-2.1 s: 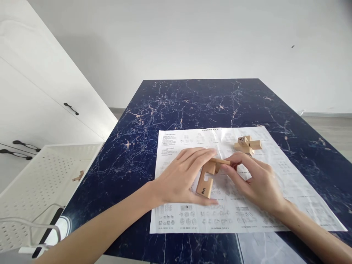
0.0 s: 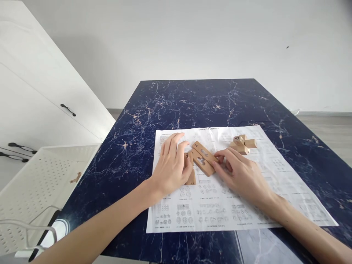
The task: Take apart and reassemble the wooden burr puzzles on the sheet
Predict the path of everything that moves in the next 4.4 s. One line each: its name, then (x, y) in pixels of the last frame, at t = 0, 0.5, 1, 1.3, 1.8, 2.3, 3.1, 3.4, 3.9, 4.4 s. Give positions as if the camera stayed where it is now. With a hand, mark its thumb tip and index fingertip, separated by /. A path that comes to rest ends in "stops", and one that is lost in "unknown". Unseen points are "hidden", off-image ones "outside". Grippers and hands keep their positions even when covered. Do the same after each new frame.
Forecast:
flat slotted wooden piece marked 3: (190, 173) (172, 163) (155, 153) (145, 147) (152, 149) stops
flat slotted wooden piece marked 2: (205, 153) (203, 166) (175, 142) (153, 134) (157, 135) stops
flat slotted wooden piece marked 1: (202, 163) (198, 173) (173, 149) (150, 141) (157, 141) stops
notched wooden block marked 3: (239, 142) (239, 142) (239, 142) (239, 142) (239, 142) (239, 142) (239, 145) (239, 149) (224, 143) (203, 168)
notched wooden block marked 1: (248, 144) (248, 144) (248, 144) (248, 144) (248, 144) hidden hidden hidden (232, 142) (204, 163)
notched wooden block marked 2: (244, 149) (244, 149) (244, 149) (244, 149) (244, 149) hidden hidden (240, 159) (218, 148) (200, 170)
left hand: (187, 157)/(192, 147) (204, 176)/(210, 161) (179, 146)/(179, 141) (184, 148)/(184, 144) (197, 172)/(199, 174) (198, 172)/(199, 173) (198, 172)/(199, 174) (198, 172)/(199, 174) (198, 169)/(198, 168) (210, 179)/(209, 157)
right hand: (213, 161)/(215, 161) (212, 166)/(209, 168) (213, 166)/(211, 167) (213, 166)/(210, 167) (213, 166)/(211, 168) (223, 154)/(222, 145) (224, 153)/(228, 146) (223, 152)/(228, 146) (218, 164)/(218, 165) (212, 197)/(211, 204)

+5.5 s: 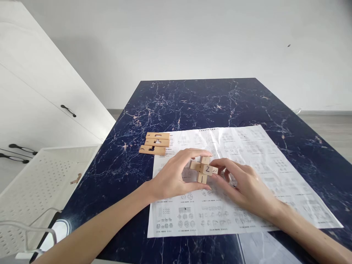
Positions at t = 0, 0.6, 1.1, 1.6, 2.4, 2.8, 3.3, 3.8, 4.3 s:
notched wooden block marked 3: (203, 169) (208, 169) (208, 172) (210, 177) (208, 180) (209, 185) (217, 197) (217, 196) (212, 190)
notched wooden block marked 1: (202, 176) (204, 177) (204, 180) (205, 187) (202, 189) (202, 194) (208, 219) (208, 220) (203, 213)
notched wooden block marked 2: (207, 170) (204, 167) (203, 169) (204, 175) (200, 175) (201, 179) (202, 191) (202, 190) (198, 185)
left hand: (214, 194)/(213, 156) (216, 196)/(208, 155) (215, 199)/(208, 165) (216, 204)/(210, 169) (210, 206)/(207, 174) (211, 212)/(207, 183) (216, 213)/(204, 214) (217, 212)/(203, 211) (219, 201)/(202, 208)
right hand: (212, 174)/(209, 168) (215, 174)/(214, 168) (215, 176)/(212, 176) (216, 182)/(227, 192) (213, 186)/(221, 192) (214, 190)/(216, 193) (220, 207)/(215, 203) (222, 206)/(218, 205) (216, 198)/(216, 202)

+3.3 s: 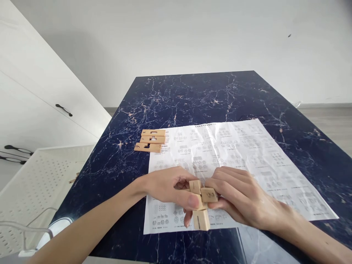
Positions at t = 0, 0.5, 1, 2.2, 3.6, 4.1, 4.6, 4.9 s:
notched wooden block marked 3: (208, 195) (207, 194) (203, 188) (184, 145) (193, 173) (176, 145) (174, 152) hidden
notched wooden block marked 1: (201, 216) (202, 217) (197, 210) (196, 154) (192, 155) stops
notched wooden block marked 2: (195, 188) (195, 187) (191, 182) (178, 146) (205, 177) (210, 151) (205, 154) (202, 158)
left hand: (207, 211)/(197, 211) (208, 209)/(197, 208) (210, 199)/(195, 205) (188, 142)/(193, 148) (188, 169)/(223, 161) (185, 144)/(178, 155) (180, 147)/(172, 158) (180, 149)/(176, 140)
right hand: (212, 204)/(209, 200) (215, 203)/(211, 201) (209, 195)/(210, 199) (211, 159)/(210, 152) (206, 179)/(210, 191) (214, 157)/(220, 166) (208, 162)/(215, 166) (204, 169)/(207, 166)

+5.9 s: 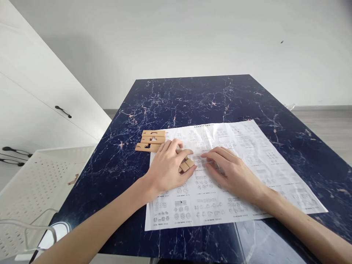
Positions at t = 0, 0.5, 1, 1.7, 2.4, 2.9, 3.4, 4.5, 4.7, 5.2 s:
flat slotted wooden piece marked 1: (153, 139) (153, 139) (153, 139) (153, 139) (153, 139) (153, 139) (153, 139) (156, 136) (155, 136) (169, 142)
notched wooden block marked 1: (183, 165) (169, 164) (154, 162) (151, 154) stops
notched wooden block marked 2: (189, 161) (172, 165) (153, 170) (152, 159) stops
left hand: (195, 165)/(191, 155) (180, 160)/(186, 156) (189, 166)/(197, 169) (184, 182)/(185, 187) (189, 175)/(192, 179) (189, 175)/(191, 179) (184, 162)/(188, 168) (154, 131)/(151, 134) (153, 131)/(148, 136) (151, 131)/(142, 143)
right hand: (209, 163)/(199, 157) (209, 163)/(199, 160) (208, 164)/(201, 162) (207, 168)/(200, 170) (207, 168)/(200, 170) (207, 168)/(200, 169) stops

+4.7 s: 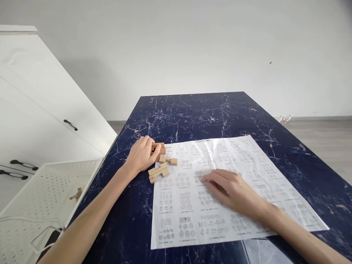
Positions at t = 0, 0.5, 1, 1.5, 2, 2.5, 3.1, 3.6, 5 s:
flat slotted wooden piece marked 3: hidden hidden (151, 151) (228, 169) (228, 169) (216, 158) stops
flat slotted wooden piece marked 2: (158, 145) (160, 148) (154, 142) (227, 157) (207, 158) (198, 154) (201, 153) (203, 153) (219, 156)
flat slotted wooden piece marked 1: (161, 151) (176, 158) (196, 166) (225, 178) (212, 175) (213, 185) stops
left hand: (159, 146)/(155, 150) (158, 146)/(149, 157) (151, 139)/(144, 152) (226, 150)/(212, 171) (208, 158)/(203, 167) (202, 158)/(210, 153) (206, 164)/(204, 141) (206, 162)/(206, 141) (218, 172)/(226, 148)
right hand: (209, 182)/(203, 184) (209, 182)/(202, 184) (209, 180)/(203, 183) (216, 171)/(218, 178) (225, 157)/(230, 168) (226, 156)/(223, 161) (222, 160)/(219, 164) (220, 161)/(215, 163) (215, 164)/(223, 180)

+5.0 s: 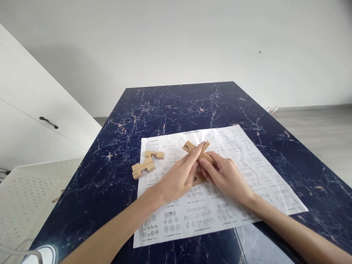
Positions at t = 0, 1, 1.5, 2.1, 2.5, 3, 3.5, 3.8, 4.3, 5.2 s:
flat slotted wooden piece marked 3: (198, 153) (196, 152) (196, 150) (197, 149) (185, 144) (184, 147) (185, 145) (185, 147) (185, 155) (186, 160)
flat slotted wooden piece marked 2: (202, 149) (202, 152) (202, 154) (204, 152) (188, 143) (187, 145) (189, 149) (193, 149) (195, 152) (193, 154)
flat slotted wooden piece marked 1: (198, 179) (198, 179) (198, 179) (198, 179) (191, 180) (193, 183) (219, 148) (215, 146) (206, 150) (203, 154)
left hand: (203, 165)/(210, 139) (196, 162)/(208, 146) (198, 164)/(208, 148) (196, 163)/(203, 150) (185, 148)/(190, 140) (180, 143)/(188, 146) (186, 146)/(188, 141) (191, 150)/(191, 145) (197, 157)/(190, 159) (197, 159)/(188, 160)
right hand: (200, 157)/(208, 173) (198, 160)/(197, 170) (199, 160)/(198, 169) (199, 159)/(199, 169) (190, 180)/(190, 171) (192, 182)/(191, 177) (217, 144)/(212, 153) (214, 147)/(205, 147) (209, 154)/(197, 147) (207, 157)/(194, 146)

